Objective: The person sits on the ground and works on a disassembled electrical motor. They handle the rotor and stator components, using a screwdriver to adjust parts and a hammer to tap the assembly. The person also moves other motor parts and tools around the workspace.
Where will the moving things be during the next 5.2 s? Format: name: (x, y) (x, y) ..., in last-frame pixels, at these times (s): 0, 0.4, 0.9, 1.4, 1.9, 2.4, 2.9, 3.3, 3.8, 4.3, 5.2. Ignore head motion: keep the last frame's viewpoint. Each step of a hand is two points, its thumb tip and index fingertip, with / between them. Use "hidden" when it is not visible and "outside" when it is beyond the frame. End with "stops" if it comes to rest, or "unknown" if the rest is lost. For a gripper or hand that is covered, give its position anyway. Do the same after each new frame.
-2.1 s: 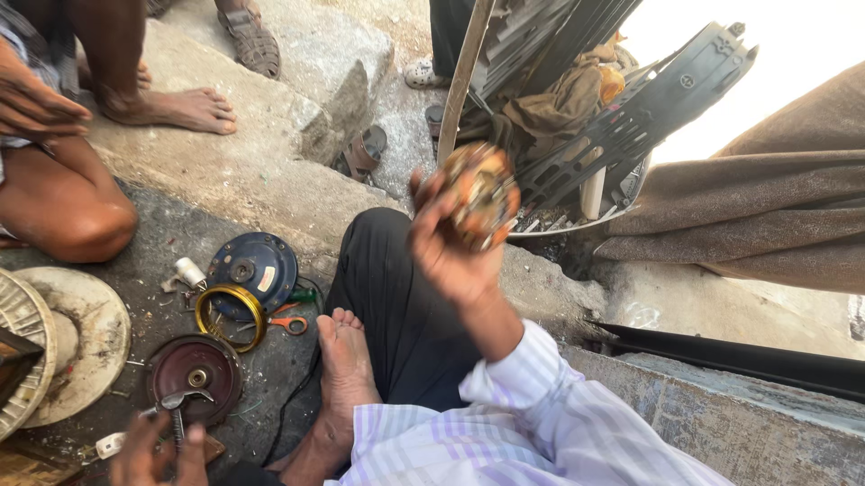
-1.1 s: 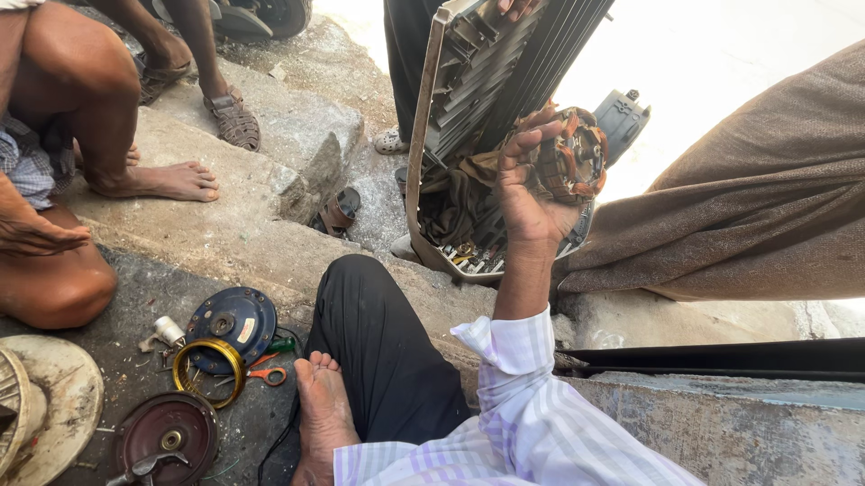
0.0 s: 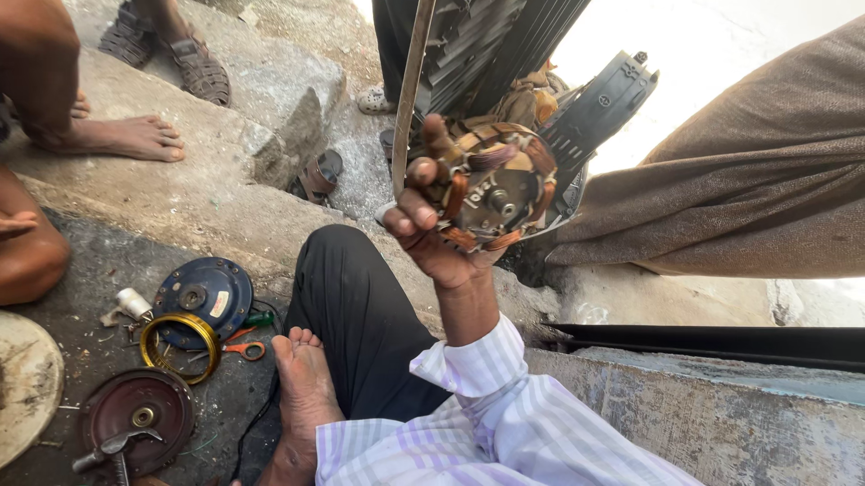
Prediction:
copper-wound motor stator with shaft: (492, 189) (485, 189) (534, 245) (510, 265) (354, 297) (237, 354) (213, 400) (220, 403) (269, 413) (288, 361) (276, 388)
left hand: (285, 356)/(299, 335) (308, 357)/(301, 331) (281, 354)/(303, 328) (280, 399)/(271, 381) (302, 440)/(224, 410) (265, 374)/(182, 360) (148, 464)/(210, 365) (164, 459)/(211, 367) (267, 419)/(241, 416) (301, 379)/(275, 377) (270, 397)/(266, 387)
right hand: (547, 193)/(433, 131) (533, 195)/(417, 134) (538, 227)/(497, 204) (549, 231)/(446, 236) (412, 269)/(307, 260) (290, 283)/(259, 300) (313, 346)/(299, 324) (306, 336)/(296, 322) (273, 335)/(264, 322) (286, 348)/(284, 342) (273, 384)/(265, 372)

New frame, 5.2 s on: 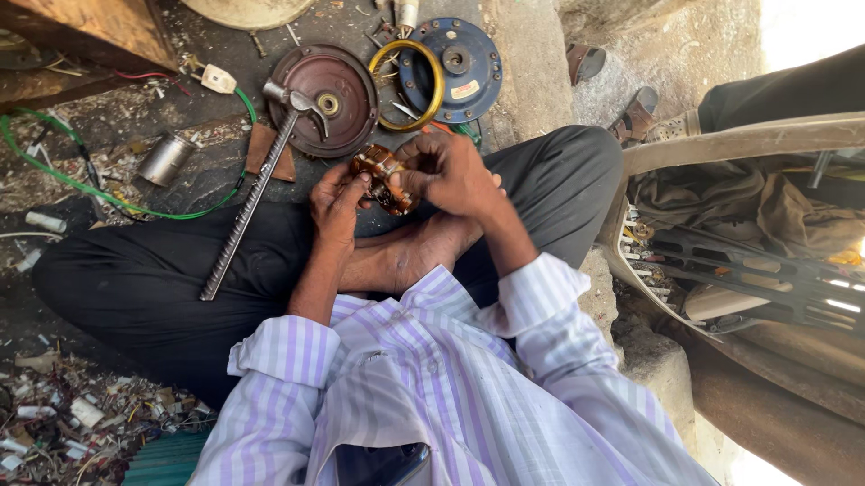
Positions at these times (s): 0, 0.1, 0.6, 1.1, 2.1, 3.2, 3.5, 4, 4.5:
copper-wound motor stator with shaft: (384, 181) (381, 183) (377, 178) (382, 184) (382, 181) (319, 189) (330, 185) (345, 187) (345, 185)
left hand: (364, 177)/(365, 165) (359, 175)/(364, 163) (361, 166)/(374, 165) (369, 169)/(372, 155) (407, 217)/(354, 146) (256, 182)/(333, 153) (261, 175)/(338, 155) (276, 169)/(363, 154) (279, 169)/(355, 150)
right hand: (400, 182)/(402, 164) (389, 184)/(393, 167) (394, 171)/(387, 160) (399, 170)/(395, 164) (400, 169)/(390, 166) (421, 148)/(420, 132) (379, 203)/(369, 172) (379, 202)/(376, 195) (378, 192)/(379, 174)

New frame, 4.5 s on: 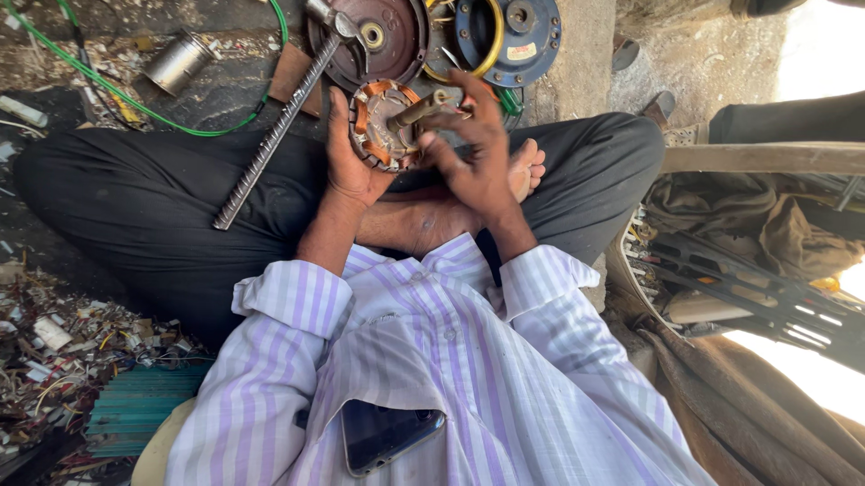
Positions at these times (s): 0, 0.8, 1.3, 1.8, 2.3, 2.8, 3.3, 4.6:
left hand: (324, 93)/(406, 89) (362, 99)/(404, 96) (356, 95)/(399, 93) (352, 94)/(402, 92) (326, 87)/(405, 88) (350, 88)/(416, 96) (355, 89)/(423, 95) (331, 92)/(398, 85)
right hand: (427, 139)/(431, 119) (413, 153)/(415, 122) (415, 145)/(419, 133) (421, 155)/(414, 138) (428, 166)/(434, 131) (417, 169)/(416, 155) (423, 153)/(429, 139) (439, 131)/(448, 101)

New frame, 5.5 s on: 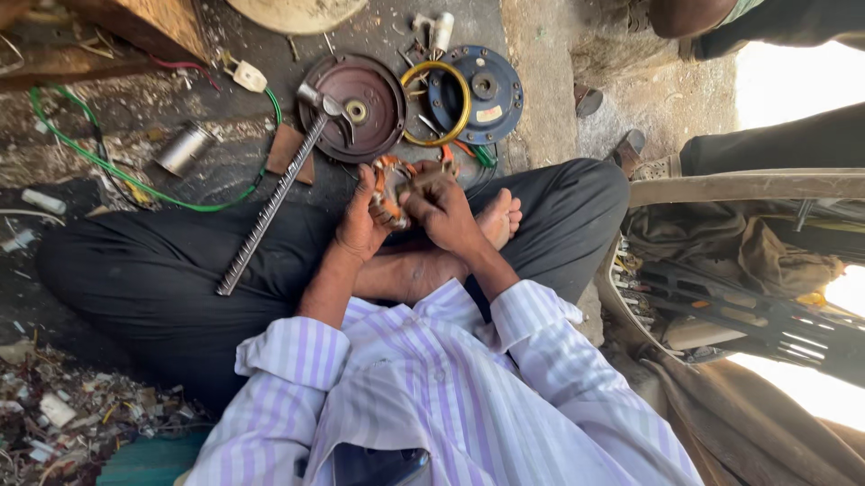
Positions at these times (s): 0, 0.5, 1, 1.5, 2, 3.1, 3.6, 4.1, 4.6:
left hand: (359, 168)/(400, 163) (400, 190)/(387, 165) (386, 178)/(380, 157) (380, 173)/(380, 150) (390, 180)/(378, 155) (384, 183)/(378, 158) (378, 180)/(378, 160) (395, 192)/(378, 156) (391, 189)/(381, 157)
right hand: (404, 197)/(410, 199) (409, 194)/(416, 203) (407, 193)/(415, 188) (406, 192)/(405, 178) (421, 201)/(406, 182) (421, 209)/(401, 188) (422, 215)/(404, 196) (408, 211)/(406, 198) (411, 210)/(411, 198)

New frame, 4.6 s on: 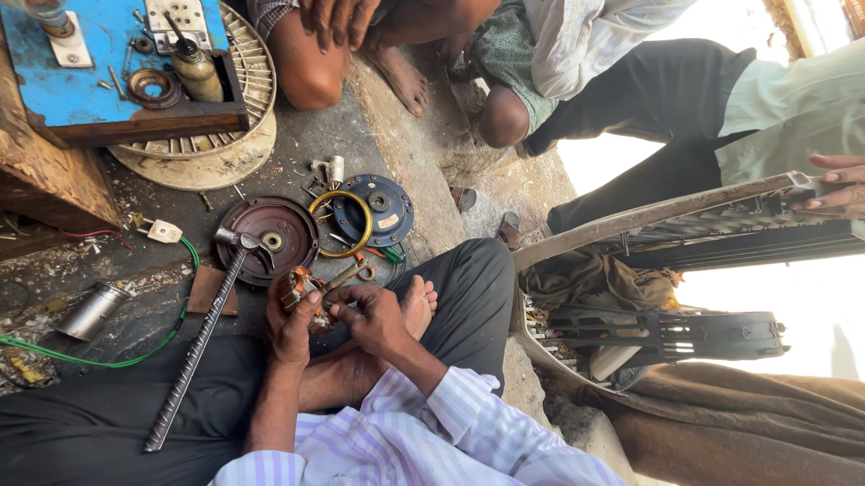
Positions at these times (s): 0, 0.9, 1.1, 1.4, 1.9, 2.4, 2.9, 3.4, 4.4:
copper-wound motor stator with shaft: (305, 300) (312, 297) (313, 296) (314, 298) (313, 298) (309, 297) (300, 301) (317, 302) (331, 293)
left hand: (313, 296)/(299, 272) (304, 291)/(301, 267) (306, 291)/(304, 268) (307, 292)/(307, 270) (302, 291)/(306, 268) (274, 287)/(301, 268) (231, 290)/(313, 267) (238, 283)/(277, 265) (260, 305)/(257, 296)
right hand: (335, 311)/(333, 300) (344, 304)/(339, 302) (340, 314)/(336, 303) (342, 318)/(331, 312) (341, 321)/(340, 309) (366, 287)/(358, 289) (356, 297)/(355, 279) (329, 294)/(331, 283) (346, 300)/(355, 267)

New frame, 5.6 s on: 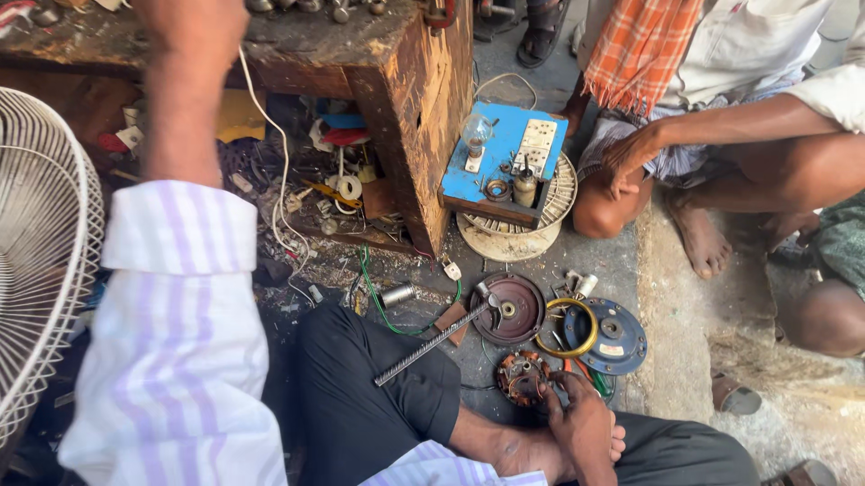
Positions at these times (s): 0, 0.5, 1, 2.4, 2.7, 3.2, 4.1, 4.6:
copper-wound motor stator with shaft: (523, 378) (525, 384) (529, 381) (523, 366) (526, 367) (528, 363) (533, 361) (537, 364)
claw hammer with steel rod handle: (434, 342) (434, 342) (434, 342) (454, 300) (438, 293) (442, 291) stops
right hand: (544, 388)/(555, 380) (544, 391)/(554, 383) (553, 382)/(560, 374) (526, 369)/(535, 361) (523, 372)/(533, 363) (525, 371)/(538, 361) (552, 350)/(554, 349) (560, 345)/(553, 360)

